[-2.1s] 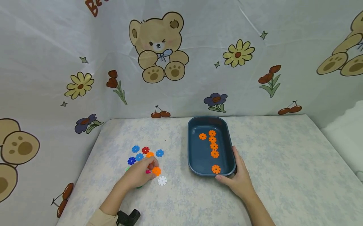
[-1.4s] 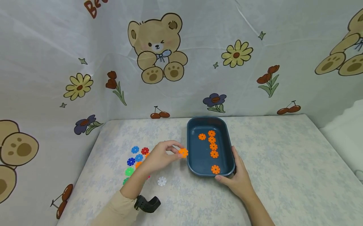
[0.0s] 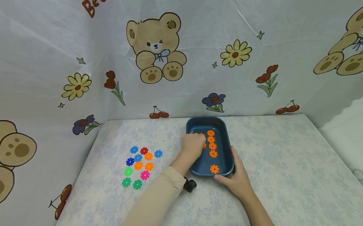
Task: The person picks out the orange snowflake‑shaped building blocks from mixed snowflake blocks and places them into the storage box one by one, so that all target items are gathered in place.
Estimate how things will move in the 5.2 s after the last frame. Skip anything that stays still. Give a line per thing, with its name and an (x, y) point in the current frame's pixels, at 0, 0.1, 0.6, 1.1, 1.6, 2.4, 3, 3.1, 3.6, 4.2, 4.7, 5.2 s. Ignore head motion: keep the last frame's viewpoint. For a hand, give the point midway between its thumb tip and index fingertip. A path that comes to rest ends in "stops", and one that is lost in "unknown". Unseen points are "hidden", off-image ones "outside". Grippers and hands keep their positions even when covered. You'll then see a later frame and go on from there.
orange snowflake block: (149, 166) (149, 166) (149, 166) (149, 166) (149, 166) (153, 166) (175, 154) (185, 151) (205, 154) stops
left hand: (204, 147) (204, 147) (203, 140) (155, 155) (149, 171) (155, 169) (177, 155) (186, 153) (208, 154) (207, 151) (208, 151) (177, 153)

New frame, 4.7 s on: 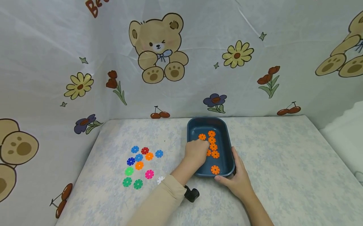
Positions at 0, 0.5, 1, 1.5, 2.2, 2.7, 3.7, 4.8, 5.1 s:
orange snowflake block: (140, 166) (140, 166) (140, 166) (143, 166) (160, 161) (200, 158) (203, 161) stops
left hand: (209, 151) (178, 153) (144, 164) (145, 168) (162, 162) (203, 157) (207, 158) (152, 158) (153, 158)

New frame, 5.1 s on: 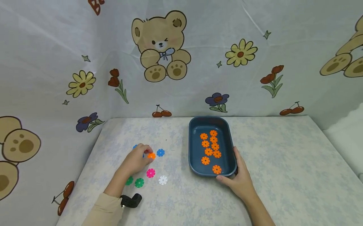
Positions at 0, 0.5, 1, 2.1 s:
orange snowflake block: (151, 156) (154, 157) (181, 155) (205, 167)
left hand: (155, 157) (158, 159) (185, 156) (210, 169)

